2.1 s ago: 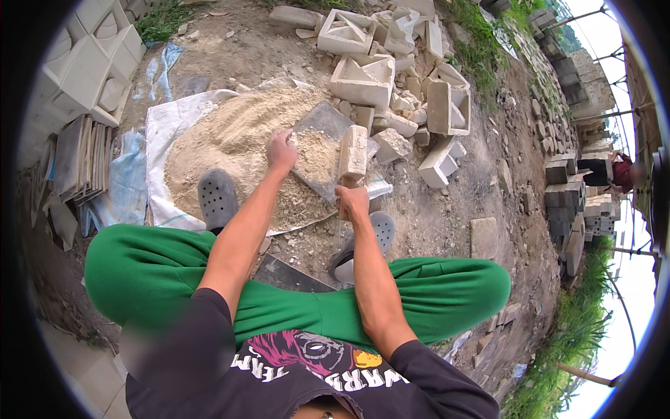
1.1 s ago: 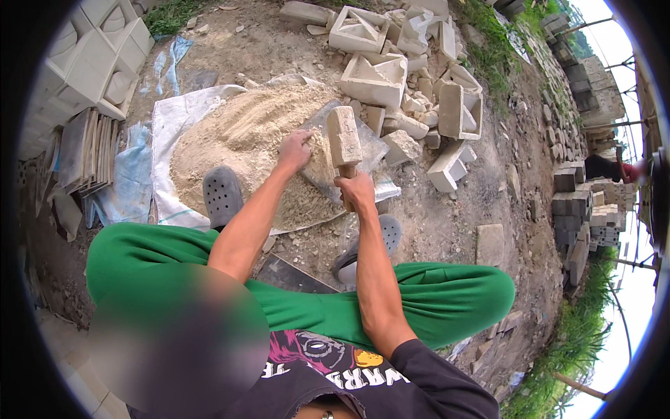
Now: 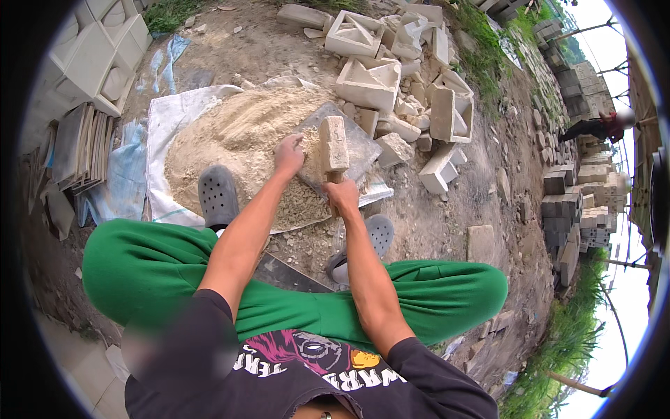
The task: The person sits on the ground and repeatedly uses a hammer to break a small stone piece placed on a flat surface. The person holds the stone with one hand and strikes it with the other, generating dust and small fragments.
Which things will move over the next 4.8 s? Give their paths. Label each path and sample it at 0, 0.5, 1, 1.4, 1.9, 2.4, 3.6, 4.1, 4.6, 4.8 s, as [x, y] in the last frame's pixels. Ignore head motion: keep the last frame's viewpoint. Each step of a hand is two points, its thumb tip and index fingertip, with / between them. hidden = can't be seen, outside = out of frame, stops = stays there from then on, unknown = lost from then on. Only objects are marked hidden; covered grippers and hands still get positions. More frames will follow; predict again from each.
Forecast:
wooden block mallet: [334, 149] [349, 139] [352, 120] [343, 131] [335, 135] [333, 138] [347, 129] stops
left hand: [297, 147]/[302, 136] [301, 147]/[303, 137] [297, 148]/[302, 136] [301, 148]/[304, 138] [302, 148]/[303, 138] [303, 148]/[304, 137] [306, 155]/[306, 144] [305, 154]/[300, 149] stops
right hand: [326, 186]/[331, 188] [358, 172]/[364, 175] [347, 160]/[353, 161] [344, 169]/[350, 171] [340, 170]/[346, 175] [333, 175]/[339, 181] [335, 170]/[339, 175] [327, 172]/[332, 177] [329, 167]/[335, 168] [324, 167]/[331, 166]

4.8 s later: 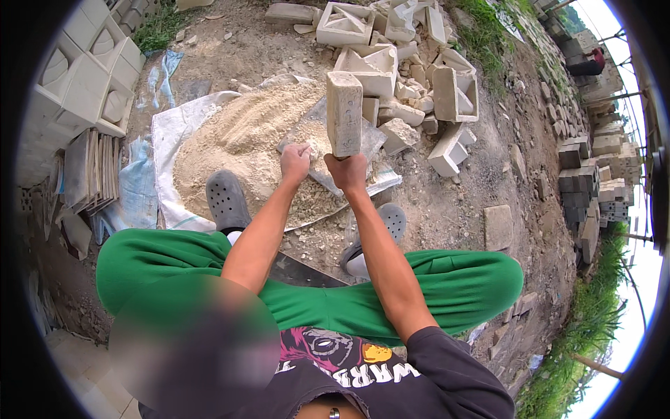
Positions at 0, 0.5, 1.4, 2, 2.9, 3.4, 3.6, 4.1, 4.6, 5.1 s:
wooden block mallet: [344, 118] [350, 111] [335, 148] [334, 156] [347, 153] [355, 120] [364, 120] [354, 122] [345, 151] [357, 152]
small whitish stone piece: [305, 150] [303, 153] [301, 152] [308, 149] hidden hidden hidden hidden hidden [286, 144]
left hand: [309, 148]/[307, 145] [308, 149]/[306, 147] [309, 150]/[307, 148] [308, 148]/[307, 137] [321, 156]/[323, 134] [316, 155]/[315, 140] [315, 156]/[315, 143] [315, 156]/[313, 143] [305, 154]/[301, 141] [311, 162]/[308, 157]
right hand: [328, 160]/[336, 158] [332, 154]/[337, 158] [328, 185]/[333, 187] [325, 191]/[330, 195] [336, 187]/[338, 190] [342, 163]/[347, 164] [343, 162]/[348, 164] [338, 164]/[345, 167] [337, 187]/[342, 189] [342, 184]/[344, 190]

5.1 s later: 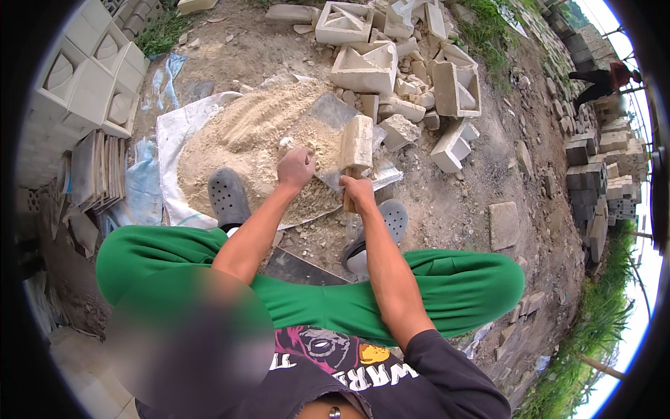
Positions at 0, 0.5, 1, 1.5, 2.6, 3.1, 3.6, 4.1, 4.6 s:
wooden block mallet: [356, 149] [356, 149] [351, 146] [330, 150] [357, 130] [342, 149] [325, 144] [350, 148] [347, 149]
small whitish stone piece: [285, 144] [285, 144] [285, 144] [283, 143] hidden [293, 145] [292, 145] [303, 146] [314, 147]
left hand: [310, 160]/[307, 155] [320, 156]/[318, 153] [312, 152]/[310, 146] [306, 157]/[308, 154] [322, 150]/[320, 146] [298, 148]/[292, 137] [297, 150]/[291, 138] [307, 150]/[306, 138] [313, 148]/[314, 142]
right hand: [341, 181]/[344, 187] [339, 182]/[342, 185] [340, 180]/[346, 181] [331, 182]/[337, 184] [344, 170]/[349, 172] [334, 182]/[340, 186] [324, 176]/[333, 176] [338, 182]/[343, 186] [337, 183]/[343, 187]

